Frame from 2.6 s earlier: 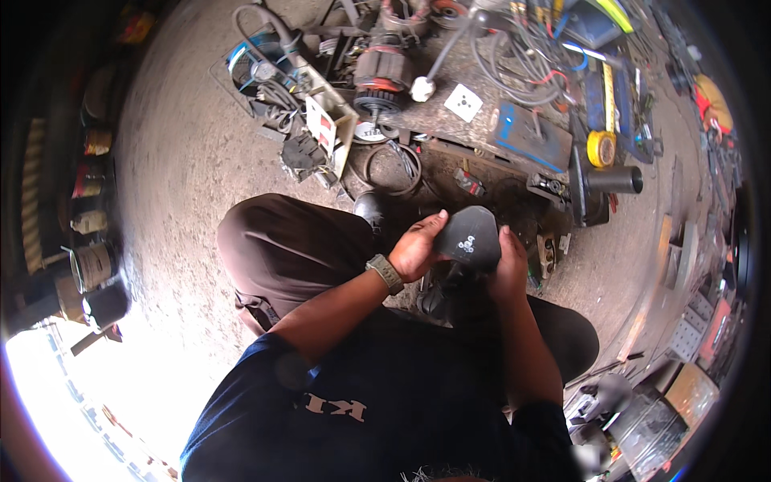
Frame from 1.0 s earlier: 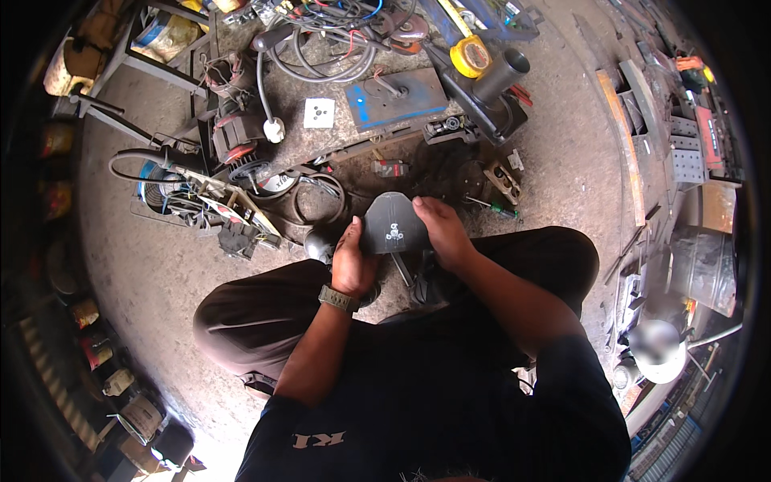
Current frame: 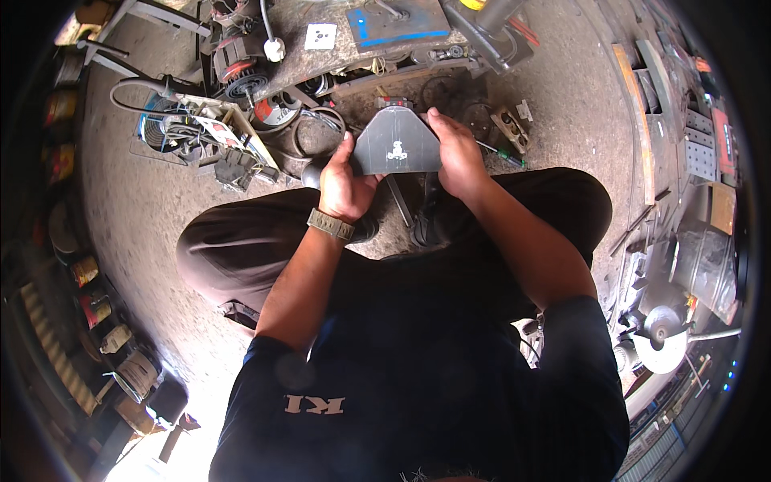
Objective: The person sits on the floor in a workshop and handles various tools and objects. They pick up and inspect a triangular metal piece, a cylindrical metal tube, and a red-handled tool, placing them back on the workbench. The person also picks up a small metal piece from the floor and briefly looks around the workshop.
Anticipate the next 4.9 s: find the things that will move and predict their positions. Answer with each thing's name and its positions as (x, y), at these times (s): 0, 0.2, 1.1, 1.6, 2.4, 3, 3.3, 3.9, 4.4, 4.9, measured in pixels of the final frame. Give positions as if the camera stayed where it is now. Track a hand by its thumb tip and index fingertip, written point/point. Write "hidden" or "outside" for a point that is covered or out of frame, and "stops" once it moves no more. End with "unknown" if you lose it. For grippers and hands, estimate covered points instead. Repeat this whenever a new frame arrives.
left hand: (346, 133)/(371, 130) (349, 134)/(374, 132) (338, 130)/(367, 130) (331, 133)/(366, 127) (315, 133)/(371, 131) (318, 130)/(371, 128) stops
right hand: (433, 110)/(413, 117) (435, 112)/(417, 119) (431, 104)/(405, 118) (441, 101)/(406, 114) (447, 104)/(406, 118) (448, 100)/(408, 118) (448, 100)/(405, 116) (450, 100)/(405, 116) (444, 100)/(406, 115) (440, 99)/(404, 118)

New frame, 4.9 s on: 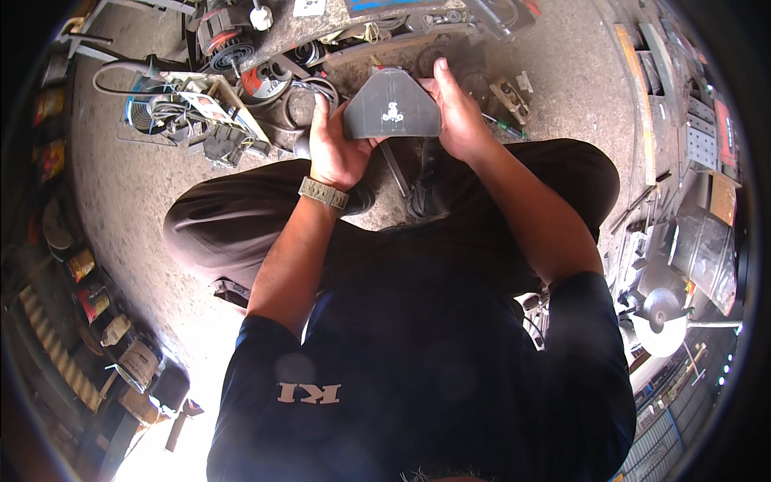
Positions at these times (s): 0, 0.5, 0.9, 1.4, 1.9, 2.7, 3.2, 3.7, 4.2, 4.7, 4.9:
left hand: (312, 93)/(370, 94) (314, 93)/(369, 93) (315, 92)/(370, 93) (316, 93)/(367, 93) (317, 94)/(363, 95) (320, 93)/(368, 94) (323, 95)/(367, 95) (327, 95)/(369, 95) (336, 98)/(375, 97) (336, 101)/(371, 96) (334, 106)/(372, 103)
right hand: (438, 63)/(400, 84) (441, 63)/(404, 80) (442, 63)/(403, 81) (445, 63)/(406, 81) (445, 64)/(404, 81) (443, 64)/(404, 83) (439, 68)/(404, 85) (441, 69)/(404, 86) (441, 73)/(406, 89) (422, 68)/(398, 92) (417, 73)/(397, 97)

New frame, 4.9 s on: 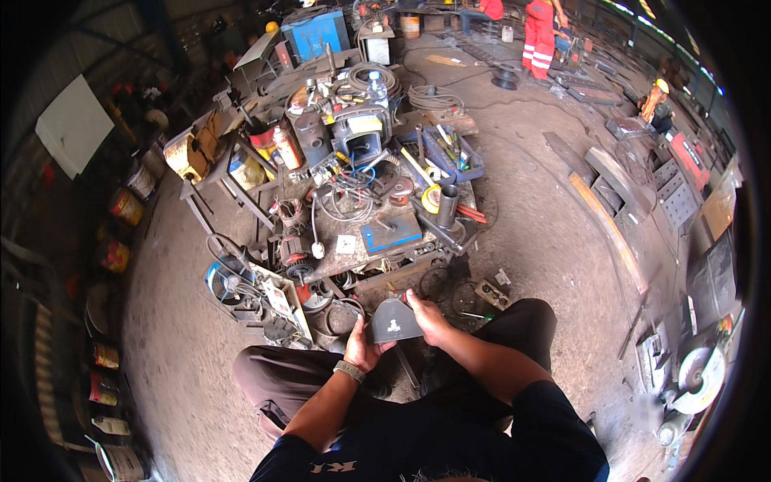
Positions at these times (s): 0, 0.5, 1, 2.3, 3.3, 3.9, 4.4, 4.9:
triangular gray metal plate with white markings: (393, 322) (394, 323) (389, 332) (396, 349) (396, 337) (384, 320) stops
left hand: (360, 314)/(384, 314) (357, 315)/(384, 315) (349, 324)/(374, 322) (368, 344)/(383, 344) (370, 337)/(385, 335) (350, 324)/(370, 319) stops
right hand: (410, 290)/(400, 309) (410, 292)/(399, 307) (412, 301)/(402, 310) (405, 250)/(403, 211) (403, 251)/(393, 218) stops

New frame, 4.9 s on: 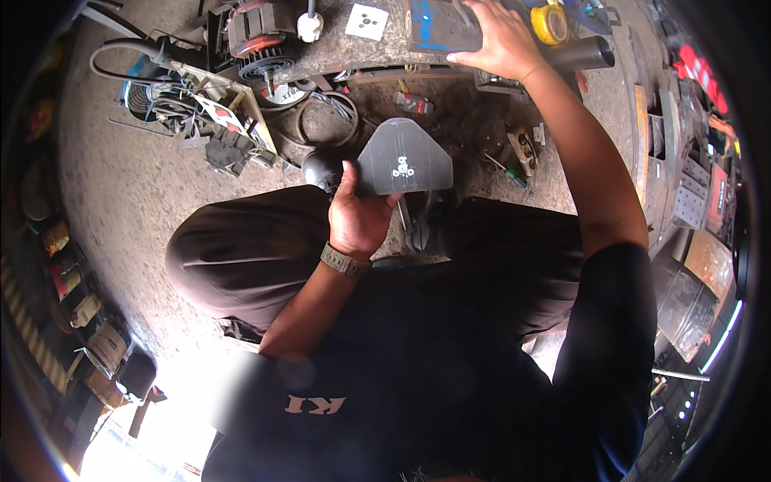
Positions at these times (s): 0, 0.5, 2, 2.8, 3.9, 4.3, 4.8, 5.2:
left hand: (343, 160)/(377, 150) (345, 161)/(377, 150) (348, 164)/(377, 155) (345, 164)/(373, 157) (351, 162)/(377, 157) (350, 161)/(376, 155) (353, 161)/(379, 154) (363, 161)/(387, 157)
right hand: (456, 58)/(470, 1) (455, 53)/(462, 1) (454, 52)/(464, 2) (454, 57)/(465, 1) (445, 64)/(458, 12) (443, 60)/(456, 11) (443, 61)/(456, 10) (453, 60)/(464, 6)

